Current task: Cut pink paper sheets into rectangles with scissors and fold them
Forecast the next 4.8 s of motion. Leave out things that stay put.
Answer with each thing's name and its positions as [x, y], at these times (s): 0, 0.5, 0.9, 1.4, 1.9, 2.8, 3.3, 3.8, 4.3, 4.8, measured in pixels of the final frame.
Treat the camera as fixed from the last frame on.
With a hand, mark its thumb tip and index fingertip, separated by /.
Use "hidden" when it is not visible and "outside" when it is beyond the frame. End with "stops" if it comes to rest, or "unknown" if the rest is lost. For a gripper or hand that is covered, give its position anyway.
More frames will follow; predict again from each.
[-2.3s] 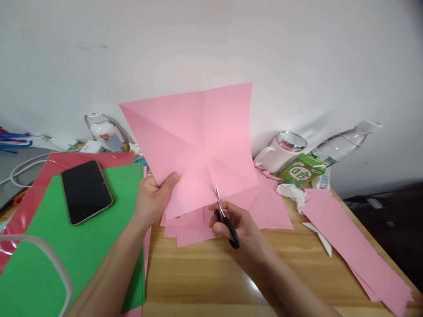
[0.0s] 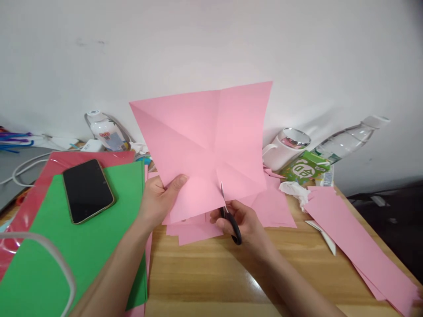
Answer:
right hand: [214, 222]/[217, 212] [214, 220]/[218, 214] [215, 219]/[220, 217] [215, 217]/[221, 217] [214, 221]/[216, 213] [217, 214]/[219, 217] [217, 214]/[220, 218] [217, 217]/[224, 222] [217, 215]/[218, 210] [219, 218]/[221, 216]

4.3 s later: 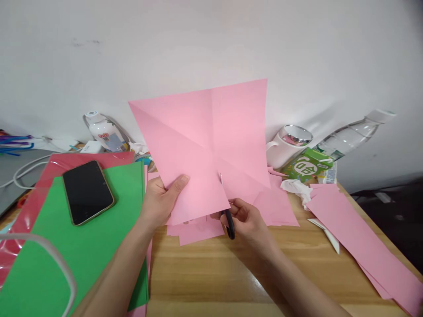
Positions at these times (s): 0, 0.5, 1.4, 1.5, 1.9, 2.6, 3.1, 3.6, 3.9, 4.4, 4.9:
creased pink paper sheet: [212, 151] [212, 151] [215, 154] [216, 154] [215, 153] [220, 156] stops
black-handled scissors: [227, 208] [229, 208] [233, 206] [233, 207] [232, 206] [234, 206] stops
left hand: [188, 177]/[186, 187] [188, 177]/[186, 186] [192, 178]/[190, 186] [192, 178]/[190, 186] [191, 179]/[190, 186] [193, 182]/[193, 186] [195, 183]/[194, 190] stops
right hand: [217, 215]/[219, 209] [220, 217]/[222, 216] [222, 215]/[227, 221] [222, 215]/[226, 220] [221, 214]/[228, 223] [217, 217]/[233, 229] stops

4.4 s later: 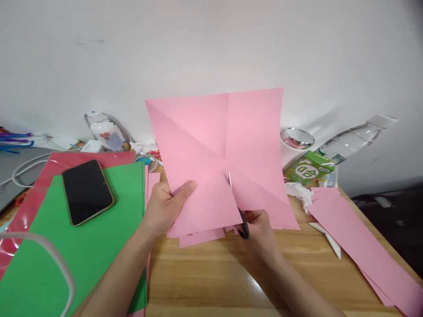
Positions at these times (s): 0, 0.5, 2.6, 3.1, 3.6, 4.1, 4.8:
right hand: [225, 220]/[236, 231] [226, 220]/[235, 230] [228, 217]/[229, 215] [228, 215]/[230, 219] [229, 214]/[236, 225] [228, 216]/[232, 217] [230, 209]/[230, 193]

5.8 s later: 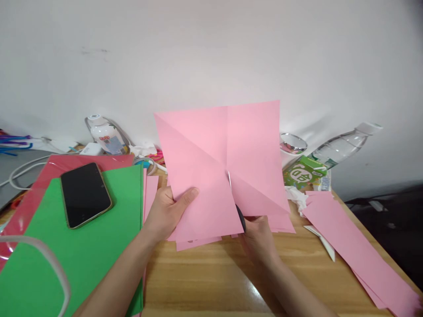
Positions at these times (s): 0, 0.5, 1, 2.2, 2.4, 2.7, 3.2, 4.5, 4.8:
creased pink paper sheet: [225, 166] [227, 167] [226, 168] [191, 216] [183, 227] [204, 257] [209, 214] [210, 172] [190, 150]
black-handled scissors: [236, 205] [236, 205] [237, 205] [230, 215] [249, 194] [269, 195] [264, 202] [266, 191] [258, 195]
right hand: [228, 209]/[225, 207] [229, 209]/[225, 202] [230, 207]/[226, 195] [219, 226]/[220, 202] [247, 195]/[241, 190] [286, 195]/[251, 188] [254, 199]/[250, 193] [247, 189]/[252, 181] [239, 198]/[239, 188]

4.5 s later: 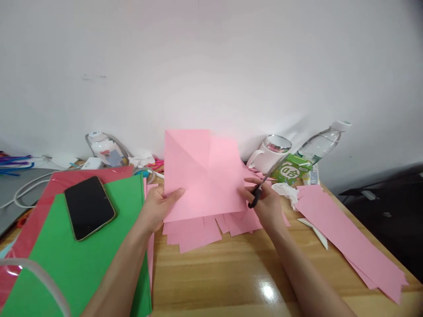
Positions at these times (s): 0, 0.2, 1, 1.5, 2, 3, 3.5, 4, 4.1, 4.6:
creased pink paper sheet: [206, 176] [185, 157] [189, 150] [196, 153] stops
black-handled scissors: [258, 188] [250, 193] [222, 221] [224, 219] [223, 218] stops
left hand: [187, 188]/[187, 187] [173, 179]/[173, 177] [172, 181]/[171, 181] [177, 185]/[177, 186] [176, 185]/[175, 188] [176, 186]/[175, 187] [176, 186]/[175, 188] stops
right hand: [241, 188]/[246, 180] [233, 197]/[234, 188] [213, 233]/[206, 215] [215, 229]/[207, 210] [215, 228]/[209, 211] stops

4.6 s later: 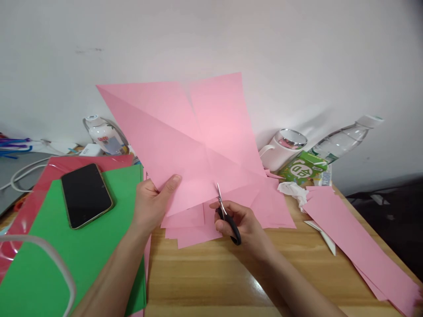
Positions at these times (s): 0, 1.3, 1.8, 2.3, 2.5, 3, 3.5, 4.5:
creased pink paper sheet: [203, 144] [205, 146] [209, 150] [211, 150] [212, 151] [212, 151] [211, 150] [205, 156]
right hand: [214, 224]/[211, 210] [213, 221]/[213, 208] [213, 222]/[218, 212] [213, 222]/[220, 212] [214, 221]/[221, 211] [215, 223]/[222, 212] [215, 221]/[223, 210] [218, 219]/[221, 208]

